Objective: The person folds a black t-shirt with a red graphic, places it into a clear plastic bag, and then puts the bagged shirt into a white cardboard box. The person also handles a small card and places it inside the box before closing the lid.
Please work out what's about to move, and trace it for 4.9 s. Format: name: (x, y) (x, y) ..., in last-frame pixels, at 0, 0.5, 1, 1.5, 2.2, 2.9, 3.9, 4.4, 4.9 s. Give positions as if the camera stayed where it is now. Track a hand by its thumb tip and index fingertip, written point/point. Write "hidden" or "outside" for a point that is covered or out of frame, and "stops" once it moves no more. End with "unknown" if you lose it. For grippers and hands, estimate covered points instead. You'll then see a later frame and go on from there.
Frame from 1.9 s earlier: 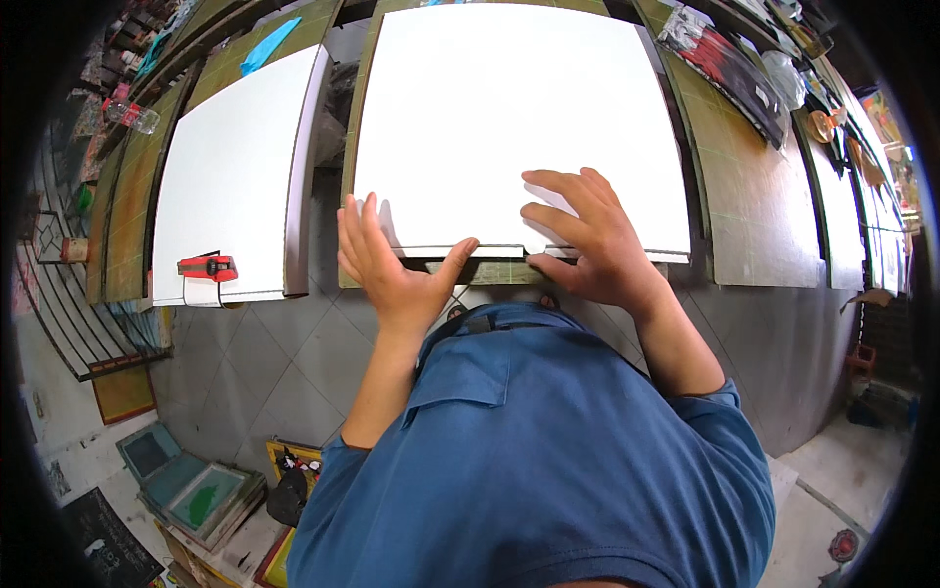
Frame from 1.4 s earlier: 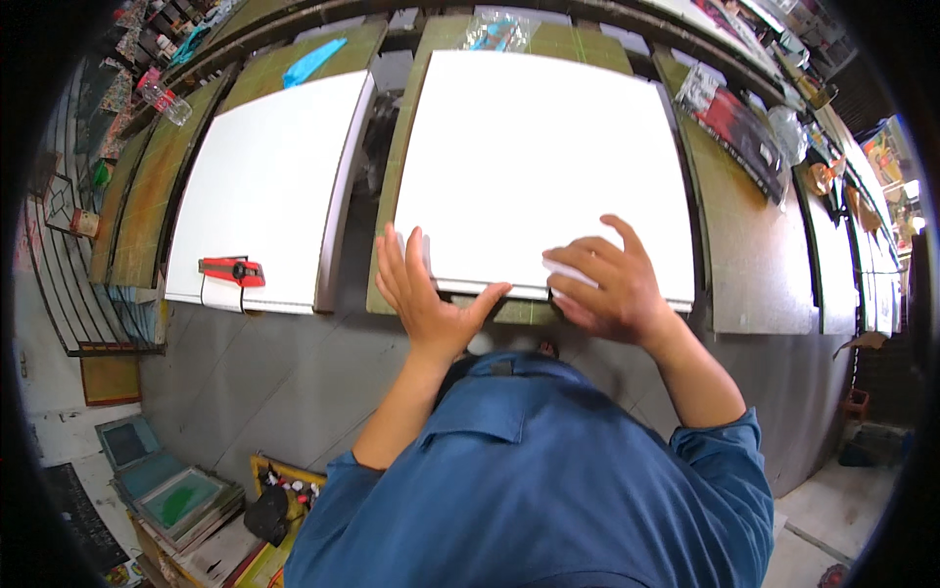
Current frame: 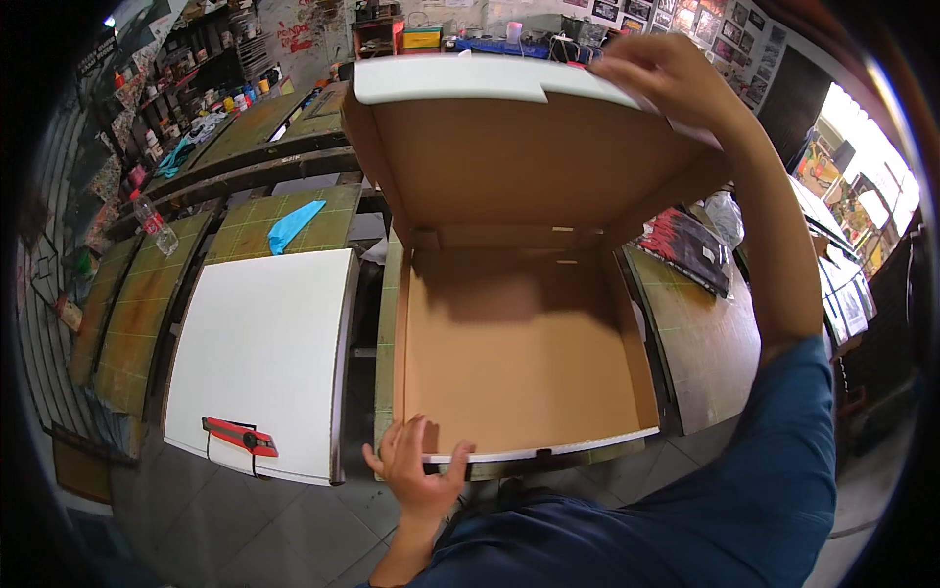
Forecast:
white cardboard box with brown interior: (514, 279) (494, 280) (493, 279) (487, 276) (511, 287) (505, 272) stops
black t-shirt with red graphic in clear plastic bag: (684, 247) (684, 247) (684, 247) (684, 247) (684, 247) (684, 247) (698, 254) (686, 251) (751, 303)
left hand: (466, 446)/(426, 421) (452, 457)/(438, 448) (469, 444)/(457, 440) (479, 440)/(468, 435) (483, 451)/(460, 427) (658, 510)/(667, 486) (692, 293)/(694, 278) (677, 285)/(675, 285) (756, 343)/(754, 337)
right hand: (602, 71)/(604, 71) (645, 75)/(683, 53) (608, 191)/(606, 186) (574, 192)/(574, 191) (639, 298)/(637, 297) (713, 566)/(714, 563) (772, 484)/(770, 481) (780, 395)/(776, 391) (771, 361)/(761, 354)

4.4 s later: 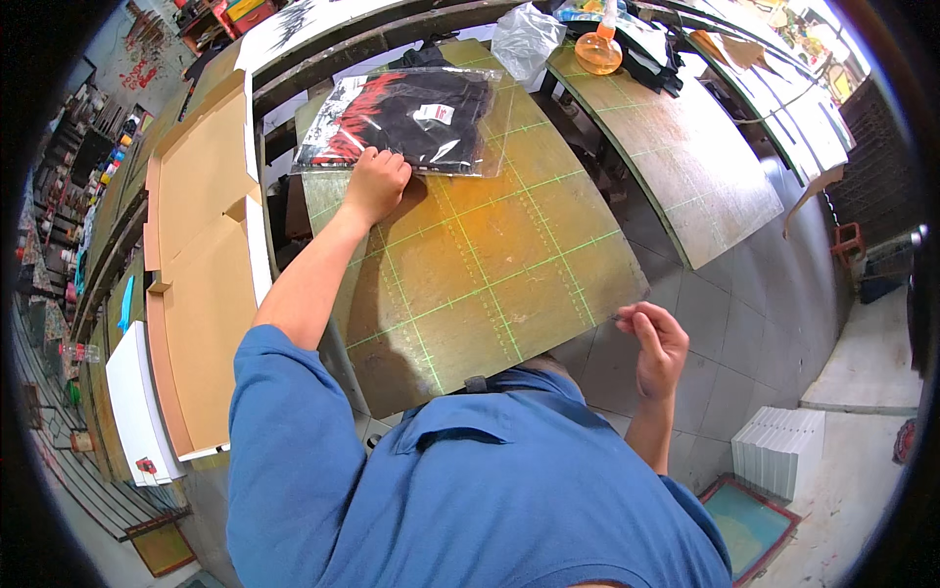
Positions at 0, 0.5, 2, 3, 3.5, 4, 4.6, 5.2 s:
black t-shirt with red graphic in clear plastic bag: (399, 121) (482, 168) (307, 254) (228, 361) (219, 360) (222, 356) (210, 363) (210, 363)
left hand: (399, 175)/(396, 176) (561, 223)/(556, 212) (171, 205)/(179, 195) (190, 368)/(192, 369) (222, 367)/(196, 325) (226, 363)/(197, 322) (249, 400)/(217, 335) (542, 408)/(546, 380)
right hand: (638, 314)/(633, 305) (603, 250)/(581, 240) (408, 132)/(387, 121) (240, 317)/(247, 293) (224, 371)/(212, 328) (228, 369)/(216, 326) (259, 413)/(239, 353) (640, 512)/(641, 511)

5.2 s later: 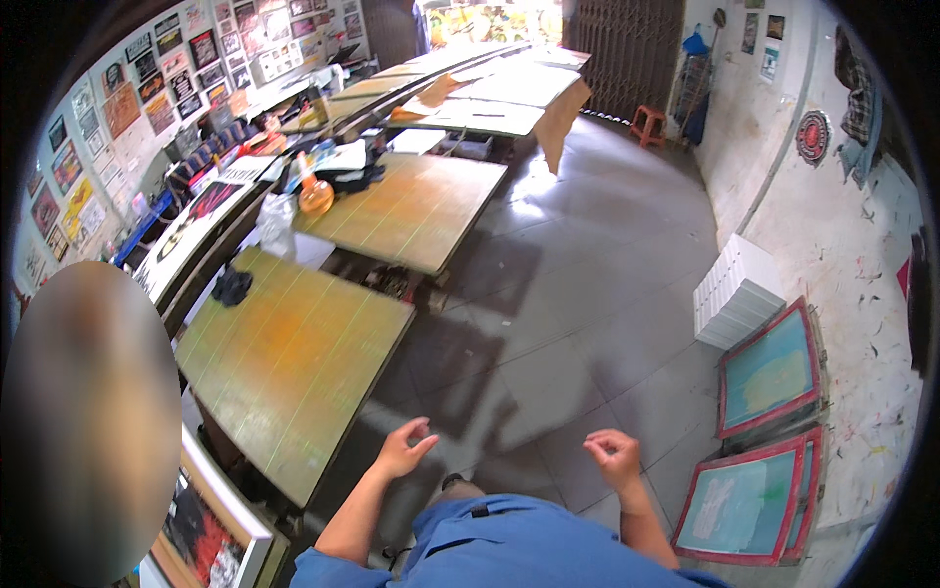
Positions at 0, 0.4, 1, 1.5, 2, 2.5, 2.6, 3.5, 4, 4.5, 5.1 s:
small black, white and red printed card: hidden hidden hidden hidden (528, 73) (528, 73) (528, 73) (523, 77) (565, 71) (614, 80) (612, 129)
left hand: (433, 441)/(425, 424) (429, 432)/(414, 441) (563, 263)/(550, 268) (566, 260)/(553, 269) (578, 201)/(569, 210) (579, 161)/(573, 168) (580, 144)/(575, 148) (526, 84)/(514, 81) (568, 81)/(569, 72) (614, 93)/(627, 88) (624, 138)/(625, 141)
right hand: (586, 442)/(589, 442) (623, 441)/(625, 440) (662, 381)/(661, 383) (685, 262)/(685, 265) (676, 226)/(675, 229) (671, 199)/(670, 202) (665, 188)/(664, 190) (630, 140)/(631, 143) (591, 122)/(591, 125) (608, 88)/(609, 90) (602, 131)/(602, 137)

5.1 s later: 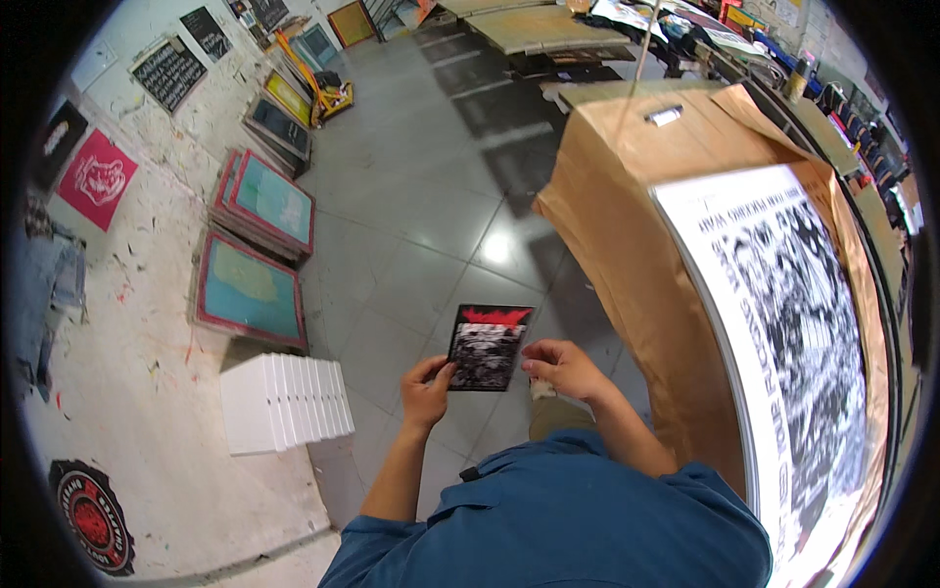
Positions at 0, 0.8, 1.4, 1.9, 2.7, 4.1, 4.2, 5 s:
small black, white and red printed card: (488, 347) (361, 167) (391, 68) (385, 39) outside outside stops
left hand: (451, 366)/(449, 362) (352, 189)/(351, 186) (379, 82)/(380, 79) (378, 52)/(378, 52) outside outside stops
right hand: (525, 366)/(519, 356) (379, 163)/(386, 167) (406, 68)/(409, 70) (394, 36)/(397, 37) outside outside stops

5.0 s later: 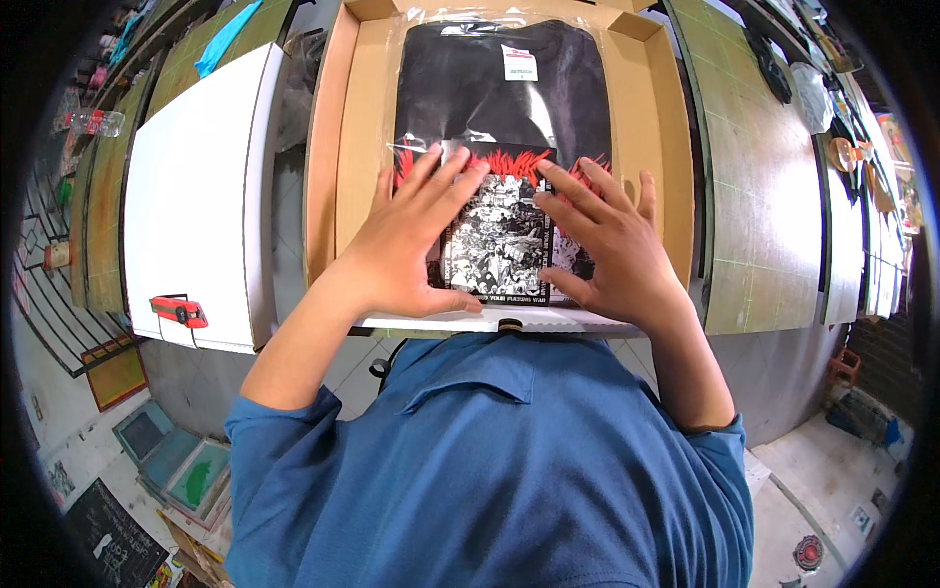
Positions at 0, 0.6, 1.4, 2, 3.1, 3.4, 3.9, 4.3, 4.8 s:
black t-shirt with red graphic in clear plastic bag: (502, 144) (505, 145) (507, 145) (505, 161) stops
left hand: (468, 291)/(475, 168) (425, 240)/(395, 178) (482, 77)/(471, 31) (458, 40)/(450, 30) (408, 24)/(411, 19) (406, 29)/(411, 23) (397, 33)/(410, 25) (394, 34)/(409, 28) (510, 58)/(507, 32)
right hand: (557, 265)/(551, 194) (604, 249)/(624, 188) (551, 100)/(552, 38) (549, 51)/(547, 21) (593, 30)/(588, 28) (596, 33)/(591, 29) (606, 35)/(594, 31) (607, 39)/(593, 40) (603, 47)/(590, 49)

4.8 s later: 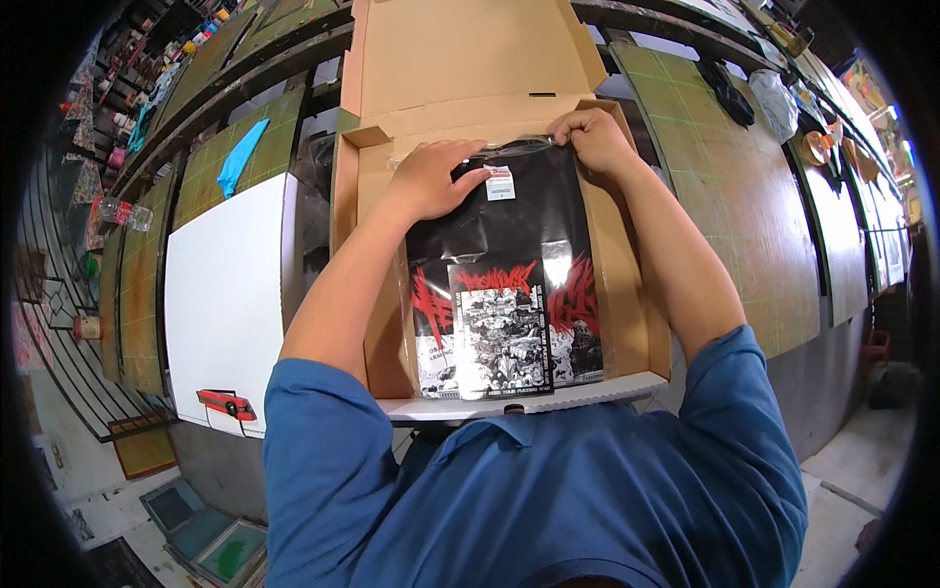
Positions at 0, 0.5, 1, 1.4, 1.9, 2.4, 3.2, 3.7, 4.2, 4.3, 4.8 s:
white cardboard box with brown interior: (489, 194) (489, 194) (489, 194) (489, 194) (489, 194) (489, 194) (489, 194) (494, 170) (487, 174) (490, 174) (481, 154)
left hand: (488, 172)/(483, 145) (476, 188)/(481, 159) (457, 215)/(424, 154) (453, 223)/(410, 161) (457, 223)/(417, 161) (455, 223)/(415, 164) (450, 216)/(417, 155) (355, 95)/(340, 105) (344, 103)/(347, 102) (341, 107)/(343, 105) (316, 112)/(312, 103)
right hand: (569, 136)/(559, 141) (520, 191)/(507, 149) (546, 207)/(547, 144) (550, 211)/(553, 151) (507, 213)/(489, 139) (504, 231)/(494, 157) (547, 214)/(559, 148) (595, 67)/(610, 66) (612, 73)/(609, 69) (616, 75)/(614, 69) (623, 71)/(626, 47)

